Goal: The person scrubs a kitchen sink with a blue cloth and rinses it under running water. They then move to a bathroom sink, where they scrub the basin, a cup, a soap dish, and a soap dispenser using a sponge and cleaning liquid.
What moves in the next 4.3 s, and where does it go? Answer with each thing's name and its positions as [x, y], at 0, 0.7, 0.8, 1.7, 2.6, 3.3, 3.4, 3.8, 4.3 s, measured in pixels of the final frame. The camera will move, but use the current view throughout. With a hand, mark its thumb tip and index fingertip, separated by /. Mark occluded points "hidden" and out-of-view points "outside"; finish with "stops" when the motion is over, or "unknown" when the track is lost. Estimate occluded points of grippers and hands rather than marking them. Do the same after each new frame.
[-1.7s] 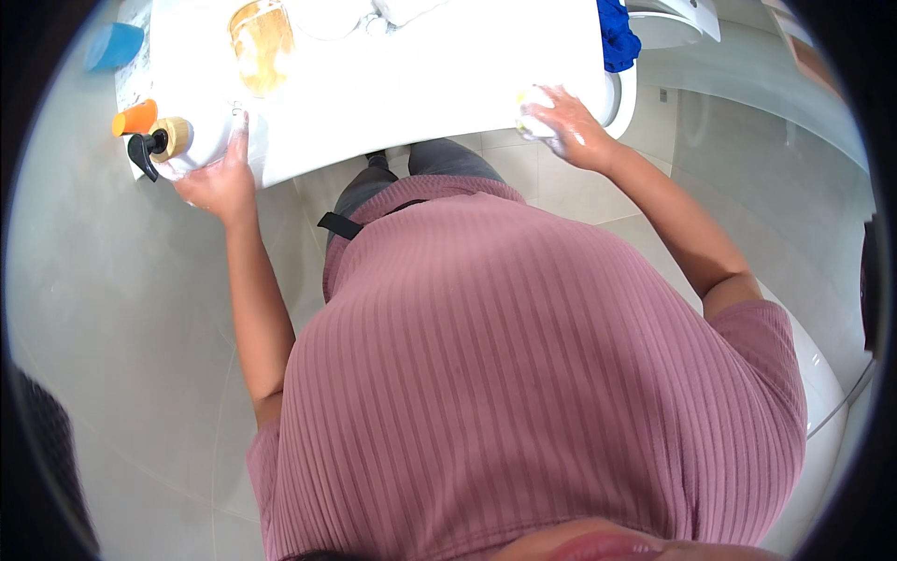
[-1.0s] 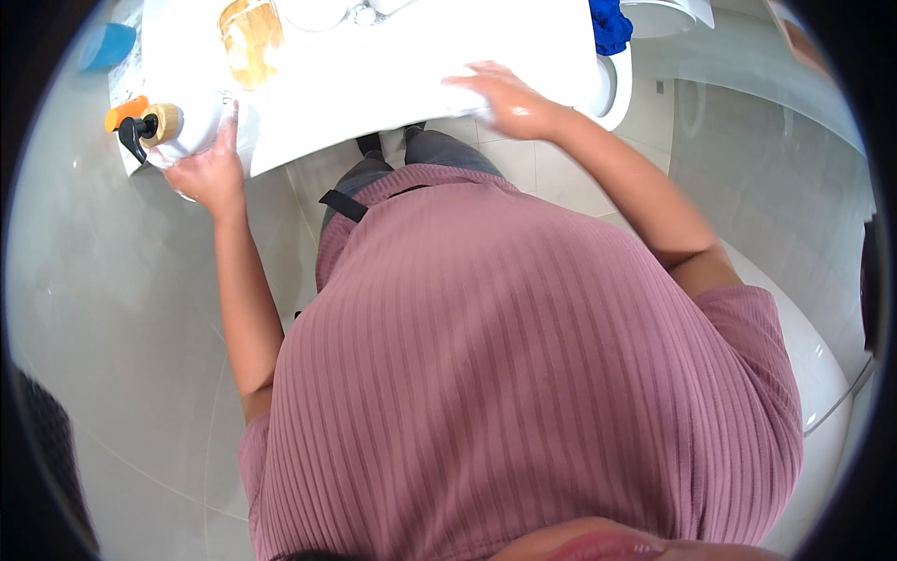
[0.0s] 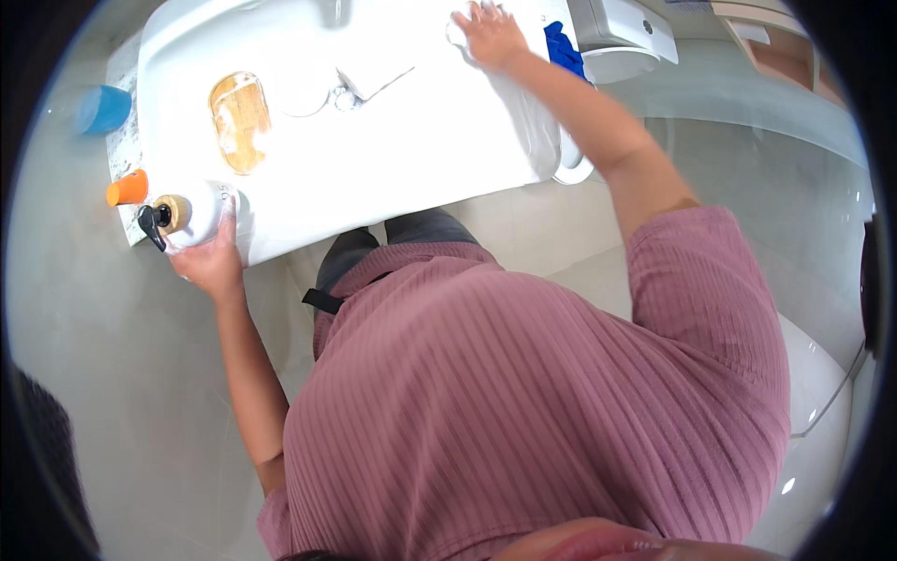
white pump soap dispenser: [196, 210] [224, 180] [242, 158] [291, 168] [270, 184] [253, 205] [253, 217] [250, 226] [250, 190]
yellow and green sponge: [467, 29] [400, 138] [420, 121] [211, 69] [261, 66] [193, 188] [199, 189] [207, 184] [241, 108]
left hand: [227, 203]/[170, 203] [255, 182]/[194, 167] [268, 153]/[211, 138] [269, 133]/[264, 133] [240, 164]/[232, 168] [220, 201]/[210, 206] [219, 216]/[209, 216] [214, 232]/[204, 236] [212, 174]/[203, 179]
right hand: [470, 34]/[456, 13] [411, 142]/[389, 128] [425, 127]/[409, 108] [229, 79]/[203, 90] [268, 73]/[253, 79] [192, 191]/[173, 182] [206, 201]/[189, 196] [211, 193]/[192, 188] [244, 115]/[223, 113]

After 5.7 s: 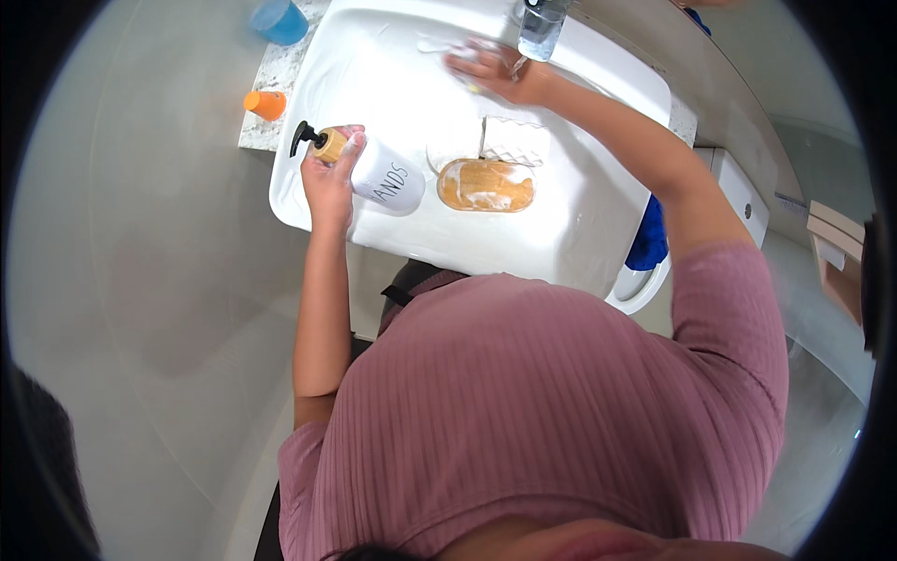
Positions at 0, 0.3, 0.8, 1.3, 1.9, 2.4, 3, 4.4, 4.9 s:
white pump soap dispenser: [378, 173] [368, 187] [366, 191] [372, 182] [369, 182] [375, 179] [450, 150] [489, 104] [481, 111]
yellow and green sponge: [471, 70] [499, 85] [355, 79] [443, 70] [363, 112] [441, 81] [512, 84] [631, 188] [631, 188]
left hand: [358, 138]/[351, 137] [345, 155]/[337, 154] [341, 163]/[332, 162] [338, 149]/[332, 147] [337, 151]/[329, 150] [346, 143]/[337, 140] [466, 98]/[461, 102] [545, 89]/[540, 79] [531, 90]/[530, 89]
right hand: [482, 82]/[451, 63] [524, 86]/[487, 79] [348, 98]/[344, 59] [456, 81]/[423, 67] [354, 131]/[342, 91] [443, 91]/[413, 73] [500, 84]/[495, 69] [544, 5]/[530, 20] [553, 7]/[537, 30]

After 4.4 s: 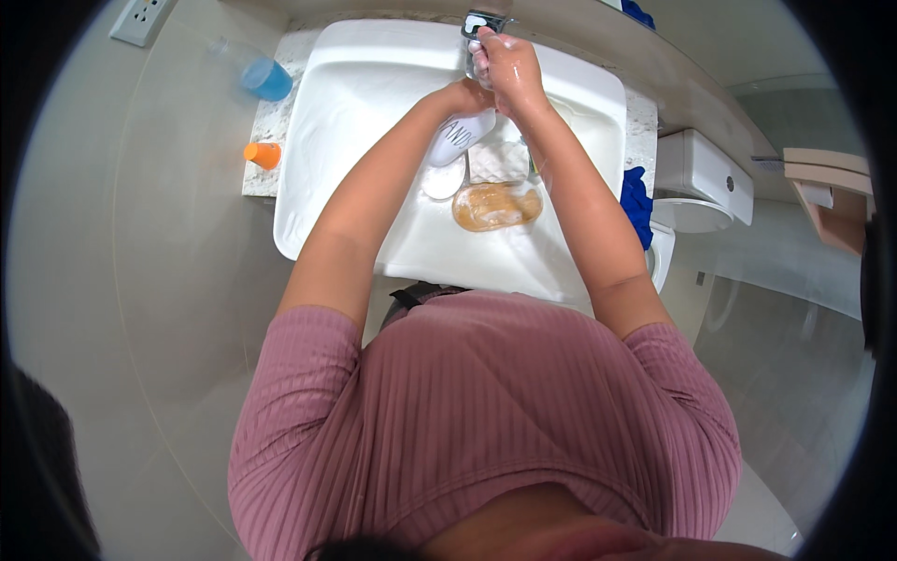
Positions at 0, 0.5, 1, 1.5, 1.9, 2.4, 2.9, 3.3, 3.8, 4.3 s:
white pump soap dispenser: [458, 132] [452, 139] [429, 157] [444, 169] [449, 151] [463, 163] [469, 161] [466, 166] [444, 147] [418, 143]
left hand: [504, 108]/[500, 101] [493, 112]/[492, 111] [434, 106]/[437, 108] [455, 118]/[457, 115] [489, 102]/[484, 107] [461, 85]/[472, 98] [452, 80]/[468, 87] [480, 88]/[490, 91] [454, 142]/[416, 113] [408, 122]/[403, 121]
right hand: [480, 32]/[471, 49] [488, 32]/[479, 56] [428, 74]/[432, 94] [450, 97]/[445, 101] [490, 96]/[488, 96] [454, 90]/[450, 105] [468, 98]/[474, 89] [474, 105]/[487, 94] [397, 78]/[417, 97] [373, 82]/[376, 101]

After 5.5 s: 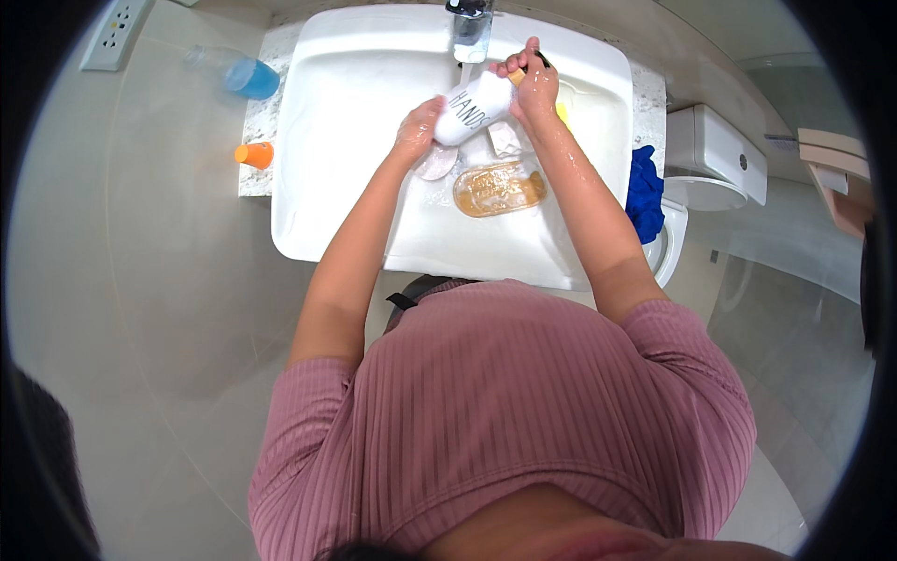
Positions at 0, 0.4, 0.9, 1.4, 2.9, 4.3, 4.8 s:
white pump soap dispenser: [474, 107] [462, 95] [399, 154] [374, 149] [375, 145] stops
blue cloth: [645, 194] [645, 194] [645, 194] [645, 194] [645, 194] [609, 75] [506, 78]
left hand: [441, 95]/[450, 107] [418, 73]/[422, 67] [411, 176]/[398, 135] [399, 171]/[369, 129] [399, 163]/[366, 127] [399, 161]/[363, 123] [396, 162]/[356, 124]
right hand: [529, 41]/[521, 63] [502, 77]/[497, 72] [438, 69]/[421, 75] [476, 65]/[481, 70] [461, 81]/[456, 81] [577, 44]/[609, 28] [497, 67]/[485, 45]

